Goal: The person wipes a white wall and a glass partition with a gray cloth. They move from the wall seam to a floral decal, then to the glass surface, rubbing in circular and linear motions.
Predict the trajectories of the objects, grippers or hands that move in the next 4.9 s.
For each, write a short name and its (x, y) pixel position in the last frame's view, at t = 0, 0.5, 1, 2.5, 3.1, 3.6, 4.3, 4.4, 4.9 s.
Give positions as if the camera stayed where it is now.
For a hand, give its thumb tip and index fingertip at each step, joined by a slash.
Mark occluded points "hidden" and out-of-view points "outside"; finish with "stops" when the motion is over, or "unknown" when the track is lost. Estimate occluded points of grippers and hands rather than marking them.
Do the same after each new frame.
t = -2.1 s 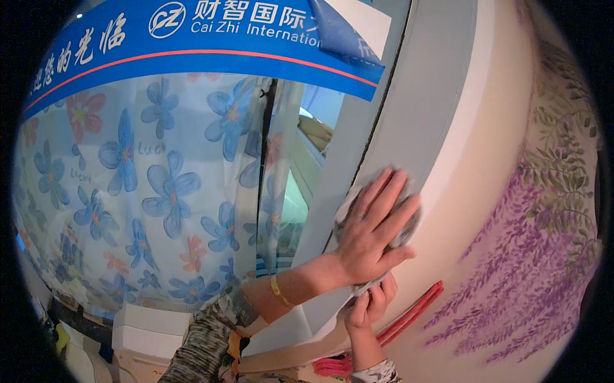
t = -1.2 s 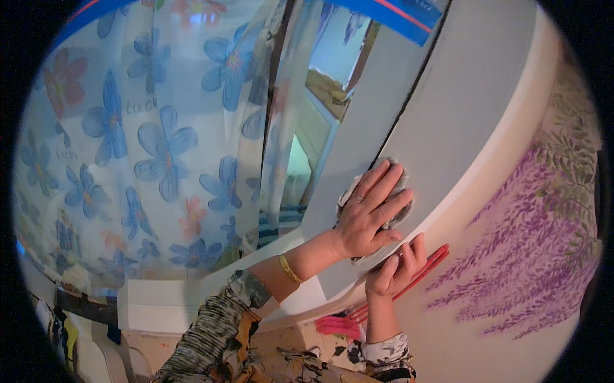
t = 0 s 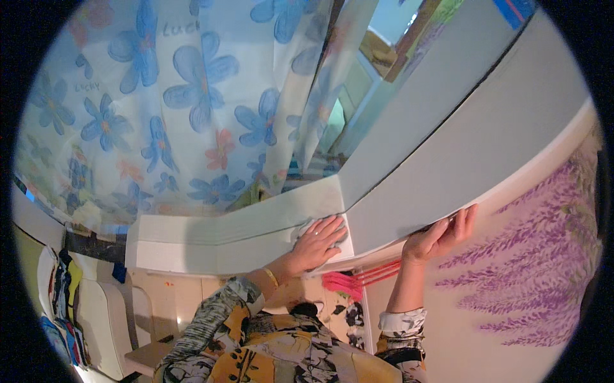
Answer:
gray cloth: (317, 237) (291, 252) (308, 260) (399, 112) (429, 56) (375, 164) (347, 206) stops
left hand: (337, 251)/(344, 226) (296, 241)/(294, 229) (309, 236)/(319, 206) (232, 148)/(223, 121) (231, 151)/(222, 123) (244, 155)/(236, 123) (255, 158)/(247, 123) (260, 159)/(252, 123) (278, 159)/(279, 130)
right hand: (444, 219)/(461, 207) (383, 248)/(395, 232) (308, 251)/(325, 221) (384, 110)/(409, 88) (399, 53)/(432, 22) (357, 164)/(387, 149) (337, 202)/(362, 198) (336, 205)/(362, 202) (341, 200)/(366, 195)

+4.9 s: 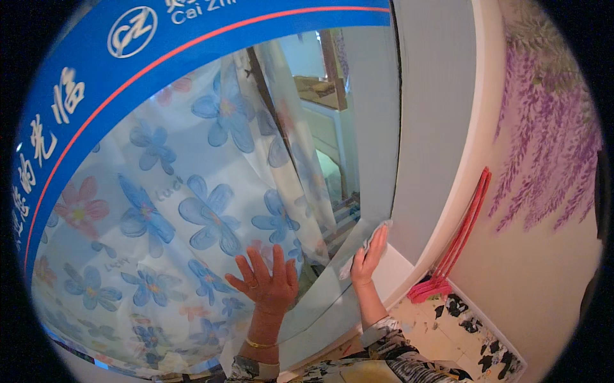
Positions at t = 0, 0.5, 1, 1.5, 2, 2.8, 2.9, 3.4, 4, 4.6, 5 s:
gray cloth: (366, 246) (344, 171) (316, 137) (356, 132) (323, 134) (319, 155) (284, 141) (279, 194) (359, 227) (365, 257) (359, 268)
left hand: (289, 260)/(273, 244) (280, 270)/(269, 255) (283, 269)/(266, 254) (279, 270)/(262, 255) (286, 273)/(273, 261) (258, 281)/(256, 268) (256, 285)/(250, 272) (247, 295)/(227, 285) (246, 296)/(225, 287) (259, 289)/(239, 278) (287, 267)/(276, 250)
right hand: (362, 246)/(379, 227) (334, 175)/(336, 139) (293, 142)/(278, 104) (342, 127)/(348, 89) (302, 132)/(293, 85) (300, 137)/(300, 95) (261, 133)/(253, 87) (250, 215)/(231, 189) (348, 230)/(358, 205) (365, 255)/(378, 240) (363, 263)/(376, 251)

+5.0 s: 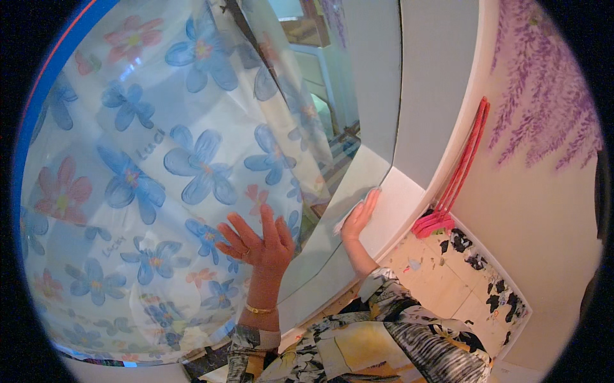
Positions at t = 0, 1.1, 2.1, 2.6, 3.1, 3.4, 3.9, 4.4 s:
gray cloth: (357, 208) (324, 104) (340, 48) (241, 105) (299, 71) (251, 55) (167, 141) (328, 59)
left hand: (277, 219)/(261, 202) (286, 220)/(277, 205) (270, 234)/(262, 224) (281, 217)/(276, 204) (188, 254)/(164, 249) (193, 254)/(167, 248) (192, 250)/(165, 242) (181, 256)/(154, 250)
right hand: (361, 202)/(373, 189) (302, 98)/(307, 53) (315, 33)/outside (215, 141)/(184, 110) (273, 76)/(260, 43) (212, 58)/(198, 11) (157, 185)/(110, 167) (311, 59)/(301, 24)

